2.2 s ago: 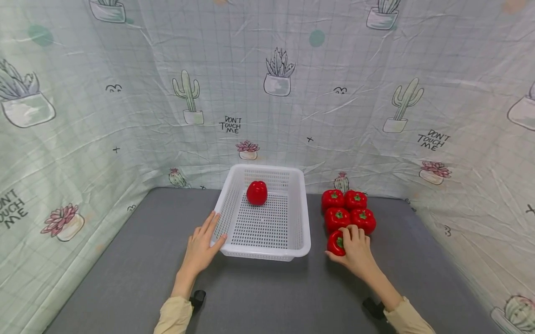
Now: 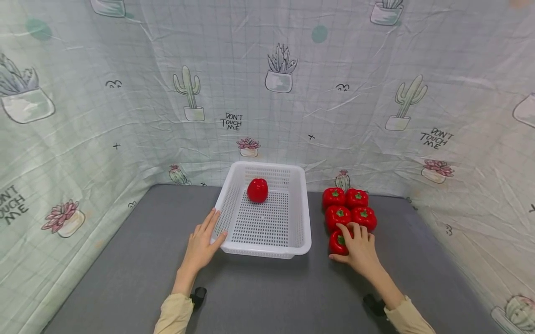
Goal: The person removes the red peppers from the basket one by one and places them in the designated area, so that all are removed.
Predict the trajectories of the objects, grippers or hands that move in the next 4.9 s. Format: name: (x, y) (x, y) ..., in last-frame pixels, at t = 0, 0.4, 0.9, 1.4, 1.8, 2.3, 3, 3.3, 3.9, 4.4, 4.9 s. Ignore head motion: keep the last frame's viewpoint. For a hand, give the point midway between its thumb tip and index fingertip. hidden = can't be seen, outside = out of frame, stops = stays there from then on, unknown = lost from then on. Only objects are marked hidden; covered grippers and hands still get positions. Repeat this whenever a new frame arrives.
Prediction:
red bell pepper: (257, 190) (257, 190) (257, 190) (257, 190) (257, 190) (257, 190) (257, 190) (257, 190) (257, 191) (260, 195) (263, 200)
right hand: (333, 241) (325, 231) (314, 215) (292, 195) (275, 175) (260, 162) (261, 168) (259, 175) (250, 188) (255, 196) (259, 200)

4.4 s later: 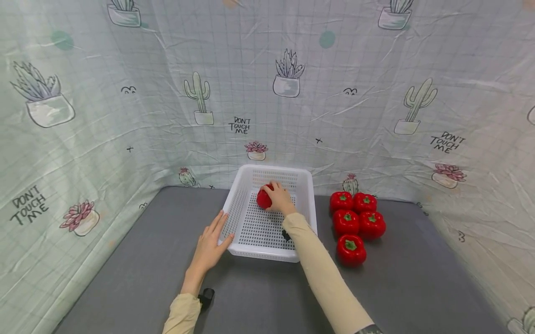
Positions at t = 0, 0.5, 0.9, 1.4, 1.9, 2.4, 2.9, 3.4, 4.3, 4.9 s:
red bell pepper: (267, 198) (270, 203) (272, 205) (273, 205) (268, 204) (269, 200) (270, 195) (271, 189) (294, 195) (314, 215)
right hand: (262, 199) (266, 203) (268, 204) (268, 203) (264, 202) (265, 200) (262, 196) (265, 188) (290, 193) (307, 213)

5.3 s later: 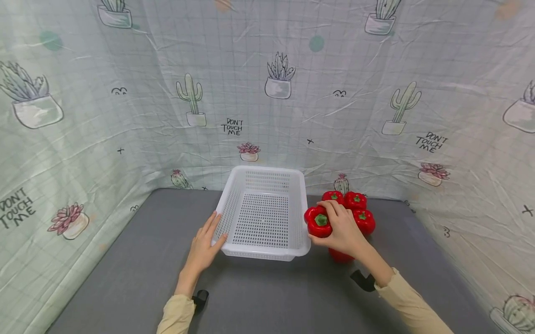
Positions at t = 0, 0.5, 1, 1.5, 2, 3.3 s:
red bell pepper: (319, 222) (336, 232) (361, 236) (373, 241) (374, 243) (369, 248)
right hand: (312, 222) (329, 232) (355, 233) (370, 237) (370, 240) (366, 250)

